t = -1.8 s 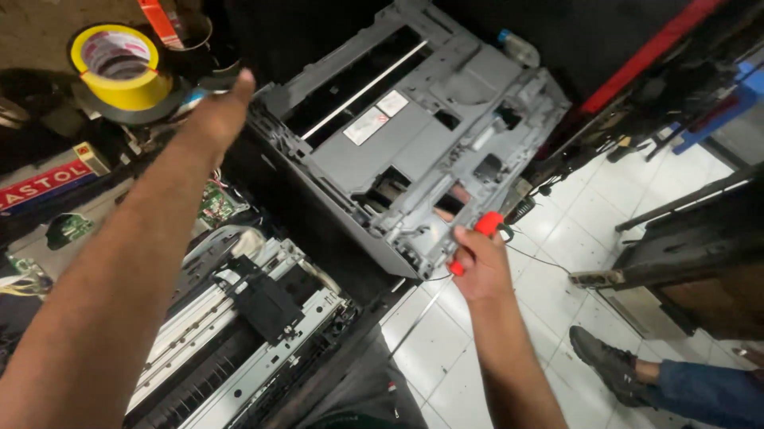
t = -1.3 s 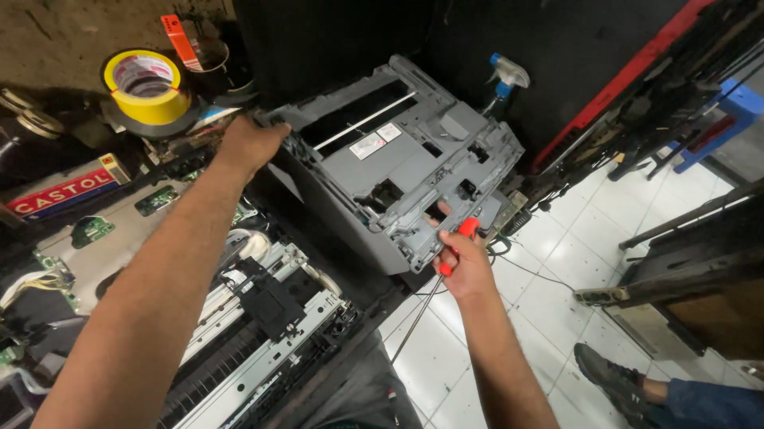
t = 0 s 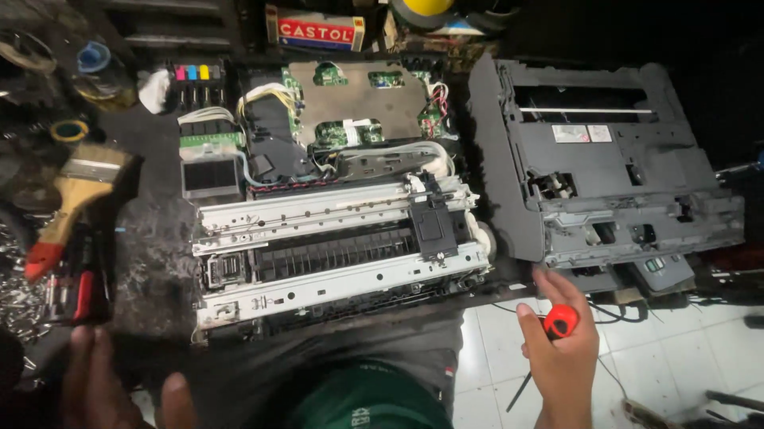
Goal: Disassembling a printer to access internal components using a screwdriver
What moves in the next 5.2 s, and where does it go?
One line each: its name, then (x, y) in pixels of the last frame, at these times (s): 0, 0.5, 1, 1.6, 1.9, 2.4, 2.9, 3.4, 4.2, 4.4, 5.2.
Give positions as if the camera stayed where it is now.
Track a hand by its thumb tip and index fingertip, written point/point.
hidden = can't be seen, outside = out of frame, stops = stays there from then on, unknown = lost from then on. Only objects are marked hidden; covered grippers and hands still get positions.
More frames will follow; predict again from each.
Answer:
open printer chassis with circuit board: (334, 194) (334, 194) (356, 176) (337, 200) (331, 207) (330, 197) (321, 193) (294, 195) (301, 203) (303, 205) (336, 212)
red-handled screwdriver: (549, 340) (504, 336) (504, 338) (508, 319) (515, 336) (429, 354) (428, 337) (442, 300) (424, 418) (420, 412) (517, 356)
left hand: (174, 373)/(106, 338) (184, 352)/(184, 316) (206, 355)/(191, 331) (240, 414)/(214, 403) (239, 422)/(209, 402) (260, 91)/(233, 71) (251, 95)/(235, 86) (216, 121)/(174, 119) (224, 155)/(178, 161) (226, 170)/(168, 183) (171, 260)/(190, 271)
right hand: (525, 310)/(546, 281) (475, 316)/(496, 279) (475, 320)/(496, 279) (488, 302)/(499, 262) (485, 311)/(519, 272) (394, 343)/(381, 320) (395, 321)/(394, 313) (414, 280)/(411, 271) outside/(411, 337) (371, 415)/(413, 335) (472, 358)/(504, 300)

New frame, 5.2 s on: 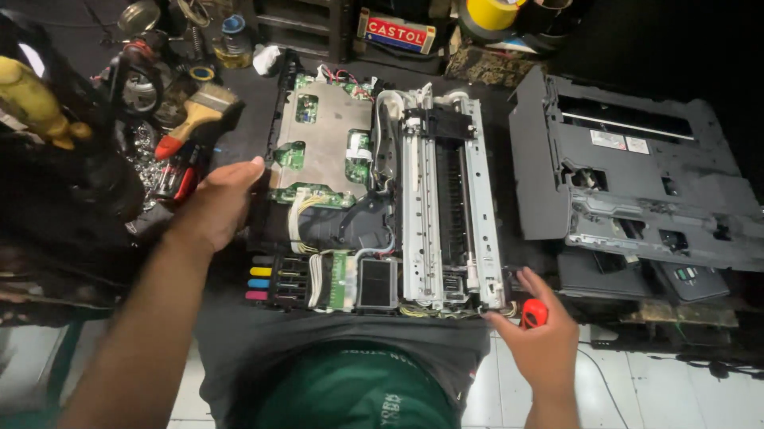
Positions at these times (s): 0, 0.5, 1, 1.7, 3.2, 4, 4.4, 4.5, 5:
open printer chassis with circuit board: (382, 193) (377, 199) (376, 200) (363, 190) (359, 176) (374, 183) (371, 163) (356, 168) (365, 193)
red-handled screwdriver: (534, 318) (553, 296) (504, 332) (519, 286) hidden (478, 411) (489, 319) (475, 280) (522, 251)
left hand: (262, 162)/(269, 180) (260, 206)/(266, 205) (256, 202)/(257, 199) (255, 212)/(264, 208) (169, 131)/(155, 91) (163, 81)/(184, 76) (189, 154)/(200, 136) (177, 208)/(187, 195) (130, 264)/(142, 276)
right hand: (490, 313)/(528, 267) (513, 278)/(547, 264) (473, 312)/(505, 285) (494, 258)/(504, 244) (532, 336)/(540, 304) (490, 396)/(505, 372) (467, 325)/(484, 308) (452, 276)/(470, 262) (501, 258)/(499, 240)

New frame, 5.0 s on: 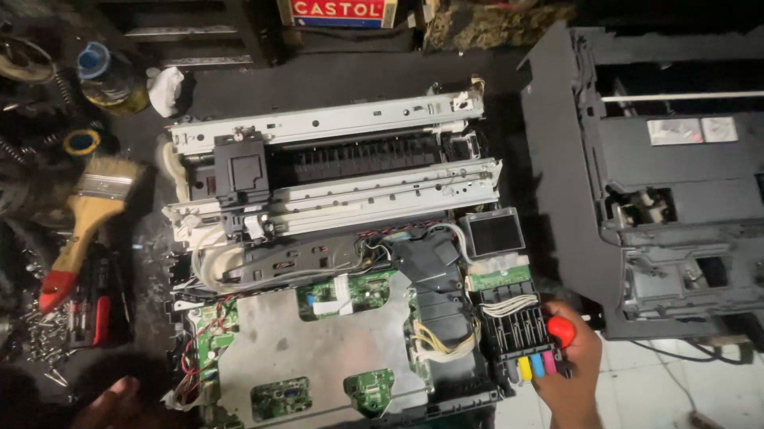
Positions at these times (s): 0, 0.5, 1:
open printer chassis with circuit board: (344, 265) (341, 269) (328, 268)
left hand: (99, 379)/(116, 389) outside/(107, 408) outside/(140, 396)
right hand: (530, 342)/(525, 316) (528, 343)/(521, 321) (529, 353)/(524, 343)

